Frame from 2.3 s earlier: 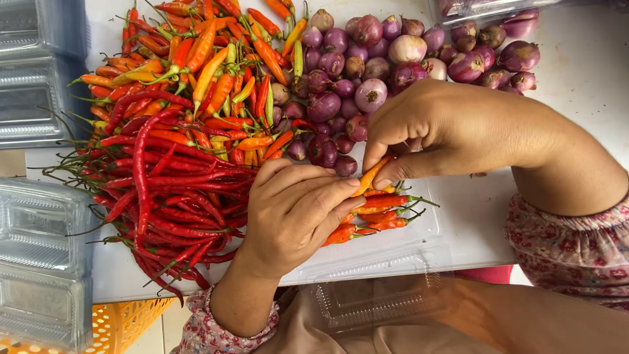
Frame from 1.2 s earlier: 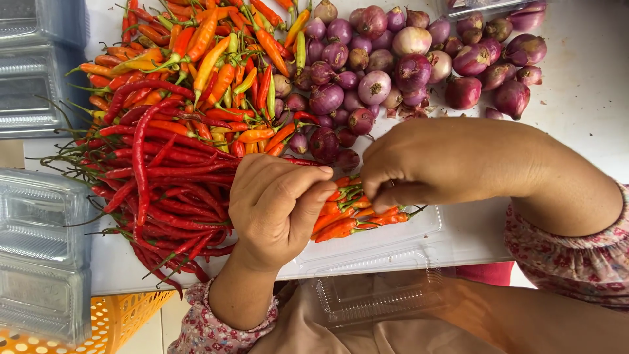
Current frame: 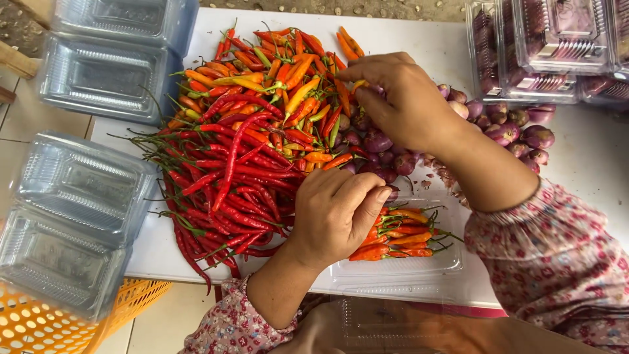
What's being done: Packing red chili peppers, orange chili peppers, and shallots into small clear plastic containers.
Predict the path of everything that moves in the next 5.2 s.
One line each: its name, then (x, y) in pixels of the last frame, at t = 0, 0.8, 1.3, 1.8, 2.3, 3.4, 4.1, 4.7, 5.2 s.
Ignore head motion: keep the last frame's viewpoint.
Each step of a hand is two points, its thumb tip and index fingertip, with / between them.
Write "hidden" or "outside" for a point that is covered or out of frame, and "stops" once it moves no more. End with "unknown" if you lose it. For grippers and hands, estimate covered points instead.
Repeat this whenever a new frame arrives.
orange chili pepper with green stem: (343, 95) (382, 188) (418, 195) (416, 221) (412, 222) (413, 220) (419, 217) stops
left hand: (384, 190)/(377, 187) (405, 207)/(378, 173) (407, 211)/(403, 202) (408, 226)/(395, 207) (410, 212)/(401, 205) (410, 210)/(402, 205) (395, 209)/(410, 196) (380, 207)/(376, 209) (390, 195)/(382, 191)
right hand: (361, 92)/(338, 74) (408, 183)/(427, 112) (431, 205)/(436, 196) (431, 226)/(433, 226) (424, 228)/(416, 223) (419, 227)/(427, 216) (412, 203)/(413, 198) (393, 162)/(383, 145) (390, 141)/(383, 130)

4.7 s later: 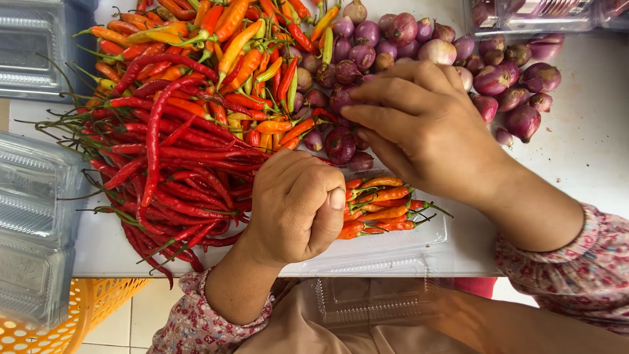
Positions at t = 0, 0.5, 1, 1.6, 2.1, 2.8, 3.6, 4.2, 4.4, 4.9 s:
pale green chili pepper: hidden hidden (364, 183) (370, 191) (387, 169) (398, 220) (381, 232) (381, 228) (396, 230) (396, 230)
left hand: (336, 190)/(336, 189) (350, 173)/(341, 168) (381, 198)/(355, 174) (390, 192)/(351, 200) (367, 177)/(360, 175) (382, 195)/(353, 194) (380, 193)/(352, 192) (371, 191)/(356, 184) (356, 179)/(366, 157) (368, 181)/(369, 175)
right hand: (359, 127)/(345, 107) (346, 102)/(337, 89) (365, 168)/(378, 132) (382, 195)/(385, 188) (382, 191)/(375, 167) (417, 229)/(411, 216) (405, 227)/(403, 225) (394, 228)/(398, 220) (358, 193)/(365, 181) (350, 163)/(349, 153)

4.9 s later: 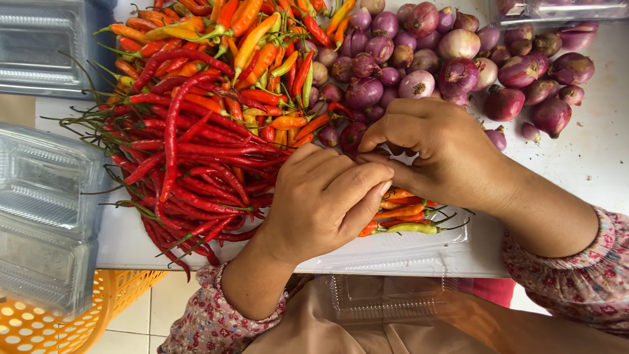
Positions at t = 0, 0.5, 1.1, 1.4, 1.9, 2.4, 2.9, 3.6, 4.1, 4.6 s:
right hand: (366, 160)/(365, 150) (382, 155)/(357, 148) (381, 157)/(357, 149) (380, 156)/(358, 148) (380, 157)/(358, 149) stops

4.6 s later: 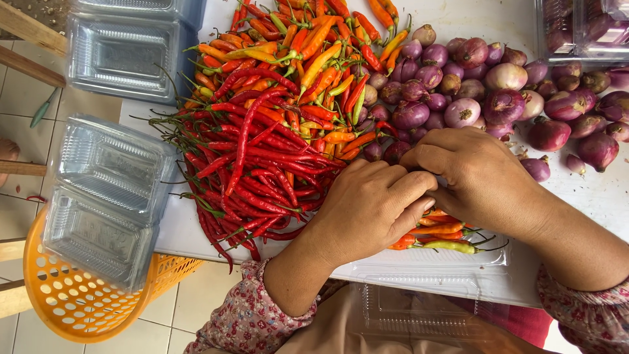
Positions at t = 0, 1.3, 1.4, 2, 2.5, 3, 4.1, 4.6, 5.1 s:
red-orange chili pepper: (359, 142) (359, 142) (359, 142) (373, 135) (415, 168) (412, 176) (458, 207) (453, 209) (446, 208)
left hand: (427, 201)/(424, 187) (431, 198)/(407, 200) (428, 197)/(407, 200) (428, 190)/(417, 182) (428, 192)/(400, 139) (413, 181)/(411, 163) (449, 213)/(442, 199) (451, 239)/(433, 229) (454, 242)/(432, 227)
right hand: (419, 178)/(401, 165) (409, 182)/(382, 142) (408, 183)/(384, 149) (408, 162)/(395, 138) (441, 153)/(440, 153) (415, 185)/(419, 163) (547, 106)/(484, 111) (477, 124)/(460, 118) (452, 142)/(447, 131)

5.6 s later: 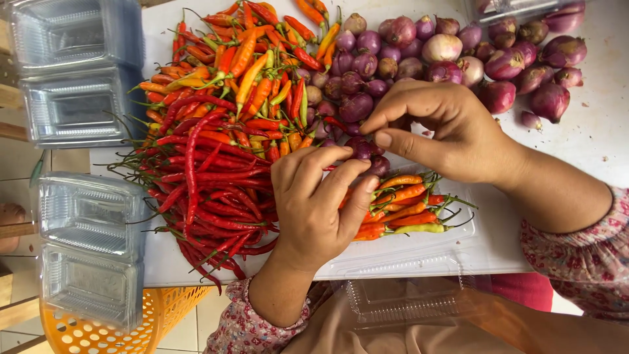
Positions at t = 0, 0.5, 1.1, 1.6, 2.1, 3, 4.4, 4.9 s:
yellow-orange chili pepper: (251, 79) (251, 79) (251, 79) (284, 93) (323, 111) (406, 112) (408, 125) (411, 125)
left hand: (369, 179)/(365, 163) (365, 209)/(315, 139) (367, 206)/(318, 139) (365, 213)/(318, 142) (360, 200)/(317, 147) (411, 111)/(400, 95) (409, 126)/(411, 99) (418, 133)/(415, 98)
right hand: (376, 139)/(363, 129) (335, 144)/(318, 131) (275, 103)/(242, 85) (260, 96)/(244, 91) (327, 112)/(308, 69) (427, 101)/(426, 87) (421, 110)/(419, 127) (430, 105)/(431, 133)

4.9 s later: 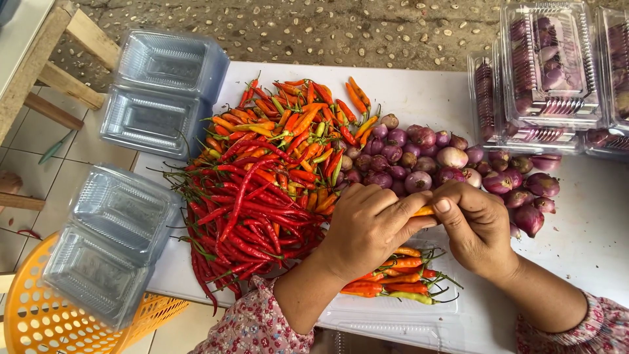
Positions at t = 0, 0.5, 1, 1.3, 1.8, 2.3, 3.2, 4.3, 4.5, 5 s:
yellow-orange chili pepper: (423, 210) (428, 208) (430, 201) (423, 207) (422, 213) (401, 261) hidden (405, 274) stops
left hand: (428, 219)/(431, 193) (428, 217)/(429, 192) (419, 212)/(422, 190) (422, 213)/(425, 199) (388, 203)/(399, 197) (395, 213)/(387, 177) (406, 212)/(409, 196) (379, 192)/(360, 153) (374, 198)/(334, 151) (378, 215)/(323, 161)
right hand: (439, 199)/(436, 220) (449, 196)/(447, 217) (464, 188)/(459, 212) (441, 204)/(447, 218) (454, 204)/(451, 224) (399, 271)/(416, 257) (403, 265)/(410, 268) (401, 231)/(402, 222) (397, 214)/(397, 201) (295, 149)/(286, 120)

